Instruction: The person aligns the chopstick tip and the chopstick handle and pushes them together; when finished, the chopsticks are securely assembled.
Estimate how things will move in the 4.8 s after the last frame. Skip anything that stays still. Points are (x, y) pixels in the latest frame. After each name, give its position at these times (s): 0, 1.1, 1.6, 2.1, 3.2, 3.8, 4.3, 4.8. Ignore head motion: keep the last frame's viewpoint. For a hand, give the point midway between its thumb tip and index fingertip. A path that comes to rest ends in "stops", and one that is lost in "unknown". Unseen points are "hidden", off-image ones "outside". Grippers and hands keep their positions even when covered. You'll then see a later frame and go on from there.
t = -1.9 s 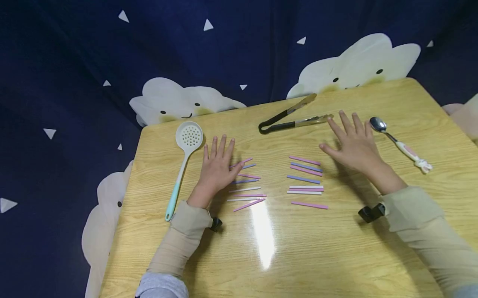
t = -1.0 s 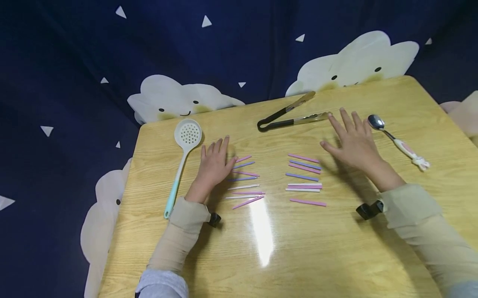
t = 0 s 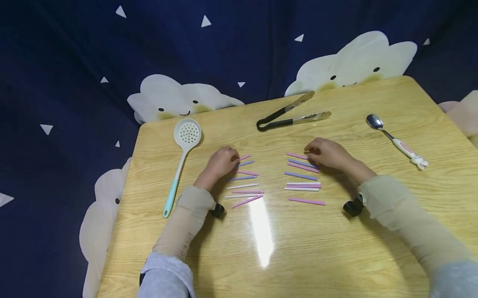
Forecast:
pink chopstick tip: (242, 158) (242, 157) (243, 153) (251, 152) (268, 162) (270, 166) (273, 169) (273, 169)
pink chopstick handle: (302, 157) (303, 154) (306, 149) (303, 154) (298, 159) (298, 162) (299, 165) (299, 166)
left hand: (241, 160) (240, 158) (241, 155) (250, 154) (266, 164) (269, 168) (271, 171) (271, 172)
right hand: (309, 153) (306, 155) (309, 150) (304, 154) (298, 161) (299, 164) (299, 167) (299, 169)

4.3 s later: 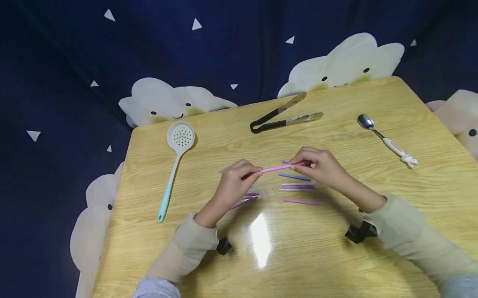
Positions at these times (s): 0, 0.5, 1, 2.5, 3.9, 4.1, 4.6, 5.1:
pink chopstick tip: (266, 171) (266, 170) (271, 169) (360, 147) stops
pink chopstick handle: (291, 166) (292, 167) (295, 168) (375, 167) (380, 176) stops
left hand: (264, 172) (264, 173) (268, 171) (234, 162) (240, 166) (239, 167) (238, 165) (236, 162)
right hand: (292, 168) (292, 169) (295, 169) (377, 170) (300, 162) (300, 163) (300, 163) (302, 159)

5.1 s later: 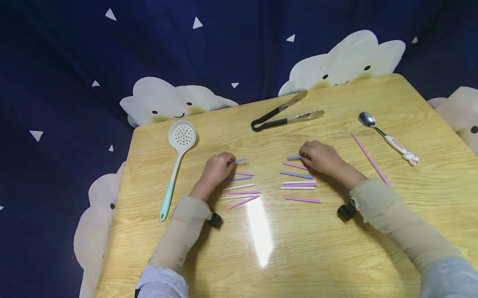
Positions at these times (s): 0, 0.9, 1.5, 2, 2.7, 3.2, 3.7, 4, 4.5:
blue chopstick tip: (238, 161) (257, 166) (262, 169) (263, 170) (265, 170) (265, 167) (267, 166) (269, 162) (327, 139)
blue chopstick handle: (300, 157) (298, 163) (295, 166) (294, 166) (295, 166) (295, 164) (294, 166) (302, 161) (348, 159)
left hand: (237, 161) (254, 166) (260, 170) (261, 171) (263, 171) (263, 168) (265, 166) (258, 161) (246, 160)
right hand: (303, 158) (301, 164) (296, 167) (293, 169) (293, 169) (293, 166) (295, 166) (309, 162) (351, 161)

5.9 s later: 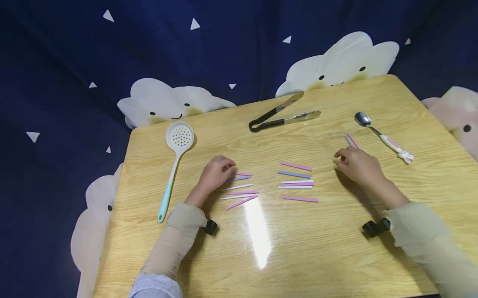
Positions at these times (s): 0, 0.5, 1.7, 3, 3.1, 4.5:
pink chopstick tip: (241, 175) (240, 174) (239, 163) (255, 162) (258, 161) (261, 165)
pink chopstick handle: (297, 166) (296, 166) (298, 157) (292, 157) stops
left hand: (237, 167) (237, 172) (234, 165) (251, 163) (252, 164) (256, 167)
right hand: (338, 160) (298, 165) (300, 159) (294, 159) (294, 159) (290, 162)

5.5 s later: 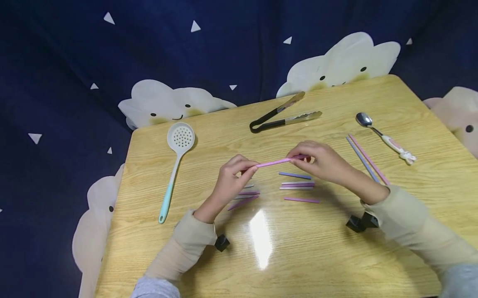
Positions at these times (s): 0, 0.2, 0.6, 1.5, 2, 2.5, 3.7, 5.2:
pink chopstick tip: (262, 165) (262, 165) (274, 150) (348, 148) (344, 149) stops
pink chopstick handle: (291, 160) (289, 162) (306, 157) (361, 167) (356, 164) (364, 174) stops
blue chopstick tip: (240, 180) (240, 180) (240, 180) (240, 180) (240, 180) (239, 180) (237, 170) (257, 164)
blue chopstick handle: (295, 175) (295, 175) (295, 175) (295, 175) (295, 175) (295, 175) (295, 163) (291, 157)
left hand: (260, 167) (260, 166) (245, 156) (237, 161) (238, 167) (238, 179) (235, 171) (254, 165)
right hand: (292, 162) (292, 162) (312, 158) (365, 170) (360, 168) (311, 168) (296, 164) (293, 157)

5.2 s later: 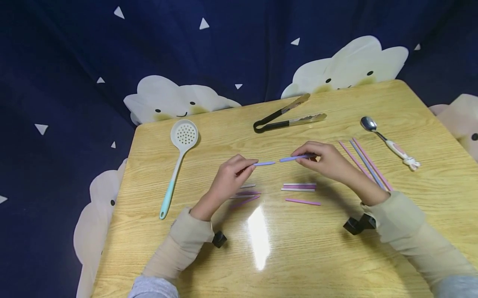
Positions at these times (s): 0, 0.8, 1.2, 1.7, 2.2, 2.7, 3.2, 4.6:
blue chopstick tip: (263, 164) (263, 164) (264, 165) (266, 165) (266, 163) (265, 151) (317, 139) (338, 151)
blue chopstick handle: (296, 158) (292, 159) (292, 160) (295, 160) (294, 160) (297, 155) (339, 160) (349, 163)
left hand: (258, 165) (260, 165) (262, 166) (265, 167) (264, 165) (255, 153) (243, 159) (242, 186)
right hand: (297, 159) (294, 161) (293, 162) (295, 163) (294, 162) (304, 156) (343, 162) (321, 176)

